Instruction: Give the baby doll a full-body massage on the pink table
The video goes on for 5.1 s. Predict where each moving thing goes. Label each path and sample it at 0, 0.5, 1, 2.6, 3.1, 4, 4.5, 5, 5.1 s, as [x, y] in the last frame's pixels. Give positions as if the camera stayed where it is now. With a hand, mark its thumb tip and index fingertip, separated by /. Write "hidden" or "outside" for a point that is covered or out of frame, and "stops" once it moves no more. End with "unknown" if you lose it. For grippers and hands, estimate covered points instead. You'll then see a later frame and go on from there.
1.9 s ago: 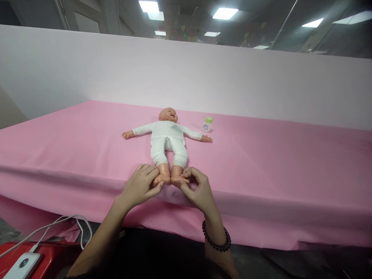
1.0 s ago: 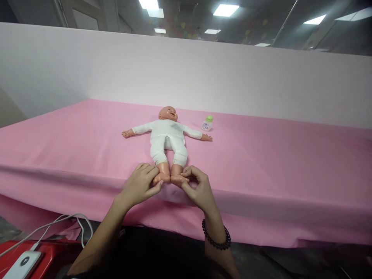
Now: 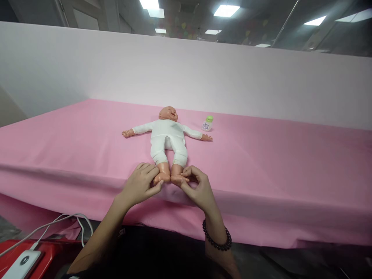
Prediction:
left hand: [161, 181]/[153, 183] [161, 181]/[153, 183] [161, 180]/[153, 183] [179, 131]/[172, 129] [170, 102]/[165, 100] [169, 104]/[170, 106] stops
right hand: [179, 180]/[186, 181] [180, 179]/[185, 180] [179, 180]/[185, 181] [184, 149]/[187, 149] [185, 108]/[185, 110] [177, 104]/[176, 108] [174, 107]/[174, 105] stops

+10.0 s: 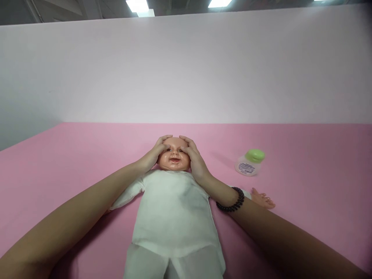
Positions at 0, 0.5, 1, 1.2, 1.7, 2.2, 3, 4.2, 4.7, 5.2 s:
left hand: [170, 145]/[171, 137] [169, 141]/[172, 137] [170, 142]/[171, 137] [169, 142]/[171, 137] [170, 140]/[171, 136] [173, 145]/[172, 137] [171, 146]/[170, 135] [173, 170]/[174, 137] [175, 173]/[175, 137] [172, 170]/[175, 136]
right hand: [181, 146]/[180, 138] [186, 142]/[181, 138] [183, 143]/[180, 138] [185, 142]/[181, 138] [184, 143]/[180, 137] [180, 146]/[179, 137] [181, 144]/[179, 136] [177, 167]/[178, 137] stops

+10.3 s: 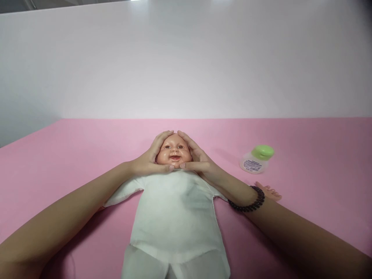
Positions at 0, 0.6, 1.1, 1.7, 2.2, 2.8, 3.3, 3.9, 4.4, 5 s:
left hand: [174, 170]/[175, 131] [176, 170]/[176, 131] [173, 166]/[175, 131] [172, 165]/[175, 131] [175, 170]/[175, 131] [176, 170]/[176, 130] [175, 169]/[176, 130] [174, 167]/[176, 130] [169, 165]/[175, 131] [170, 174]/[165, 143]
right hand: [179, 166]/[178, 132] [176, 166]/[177, 132] [181, 166]/[178, 132] [183, 166]/[178, 133] [180, 162]/[178, 133] [177, 162]/[178, 133] [176, 165]/[178, 132] [177, 165]/[177, 132] [181, 163]/[177, 132] [183, 172]/[192, 142]

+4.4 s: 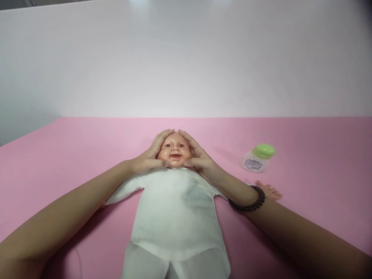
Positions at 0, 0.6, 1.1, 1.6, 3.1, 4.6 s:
small clear bottle with green cap: [258, 158] [258, 158] [258, 158] [258, 158] [220, 163] [244, 159]
left hand: [170, 164]/[176, 130] [170, 173]/[166, 142] [140, 191]/[152, 167] [141, 186]/[146, 156] [192, 154]/[218, 163] [195, 154]/[237, 163]
right hand: [182, 162]/[178, 131] [184, 170]/[193, 141] [220, 193]/[212, 175] [256, 162]/[266, 145] [218, 173]/[218, 143] [195, 232]/[189, 179]

